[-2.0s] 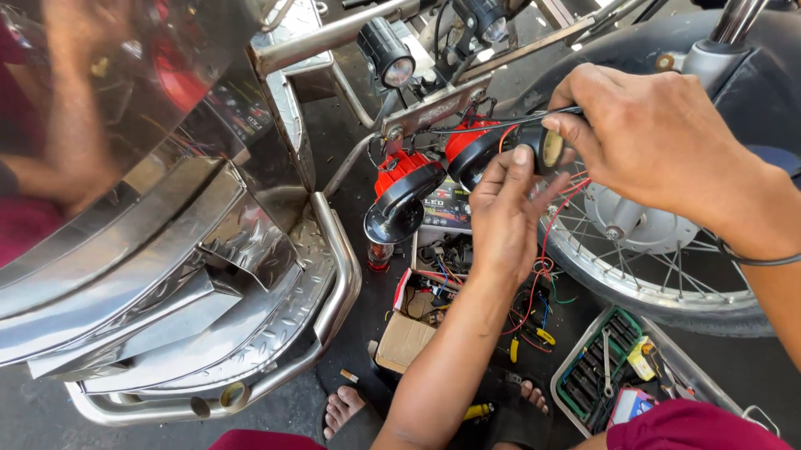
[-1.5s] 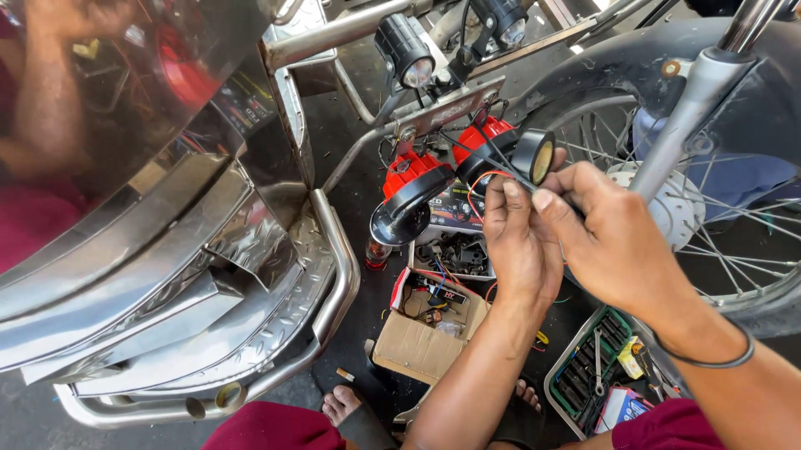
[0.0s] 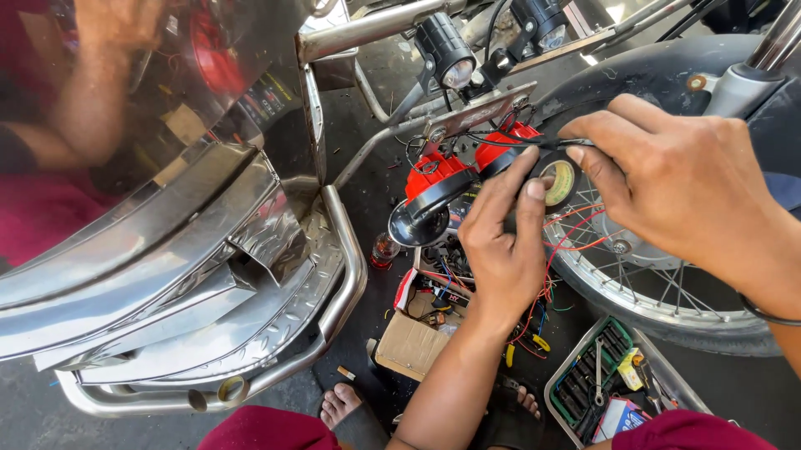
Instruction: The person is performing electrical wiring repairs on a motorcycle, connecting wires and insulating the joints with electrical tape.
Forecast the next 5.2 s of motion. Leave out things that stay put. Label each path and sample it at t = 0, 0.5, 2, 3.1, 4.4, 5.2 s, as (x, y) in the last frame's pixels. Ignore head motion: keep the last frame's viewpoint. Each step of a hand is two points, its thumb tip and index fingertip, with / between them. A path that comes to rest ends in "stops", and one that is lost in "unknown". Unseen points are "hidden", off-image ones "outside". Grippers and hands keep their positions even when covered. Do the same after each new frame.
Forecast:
roll of black electrical tape: (553, 183) (531, 174) (512, 198) (551, 164) (521, 185) (552, 161)
black-taped bundle of red and orange wires: (557, 143) (545, 155) (558, 180) (536, 201) (559, 141) (557, 127)
left hand: (532, 188)/(525, 153) (549, 184)/(523, 171) (476, 195)/(520, 167) (514, 183)/(532, 174) (504, 146)/(528, 139) (524, 148)/(529, 138)
right hand: (583, 145)/(574, 129) (561, 165)/(559, 152) (568, 189)/(571, 182) (545, 220)/(548, 204) (599, 154)/(577, 154) (587, 181)/(619, 170)

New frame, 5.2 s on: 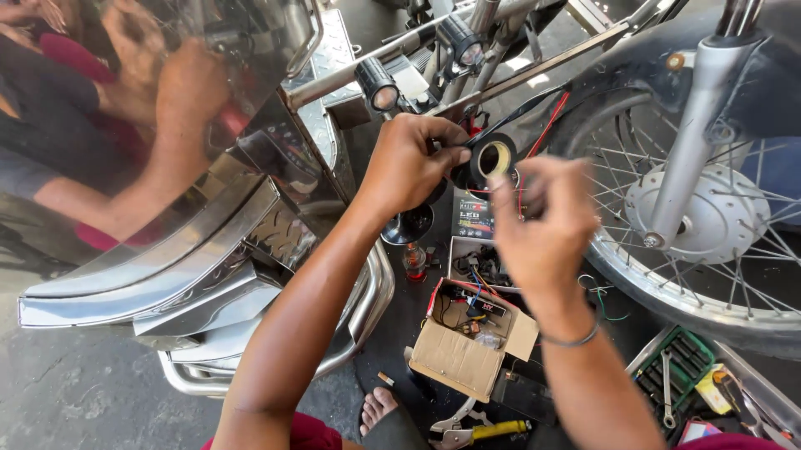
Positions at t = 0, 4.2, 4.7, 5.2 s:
roll of black electrical tape: (493, 159) (703, 392) stops
black-taped bundle of red and orange wires: (491, 130) hidden hidden (494, 247)
right hand: (491, 170)/(523, 157) outside outside unknown

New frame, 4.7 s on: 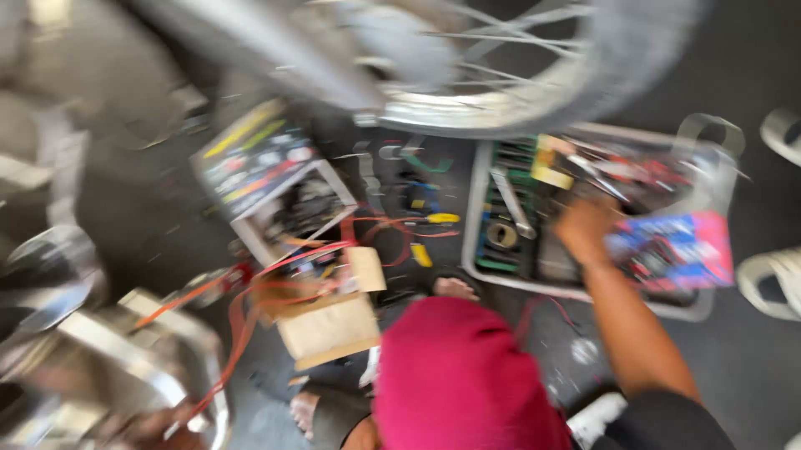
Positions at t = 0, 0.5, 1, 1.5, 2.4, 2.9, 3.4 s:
black-taped bundle of red and orange wires: hidden (90, 404) (81, 413) (141, 374) outside (41, 362) (116, 385)

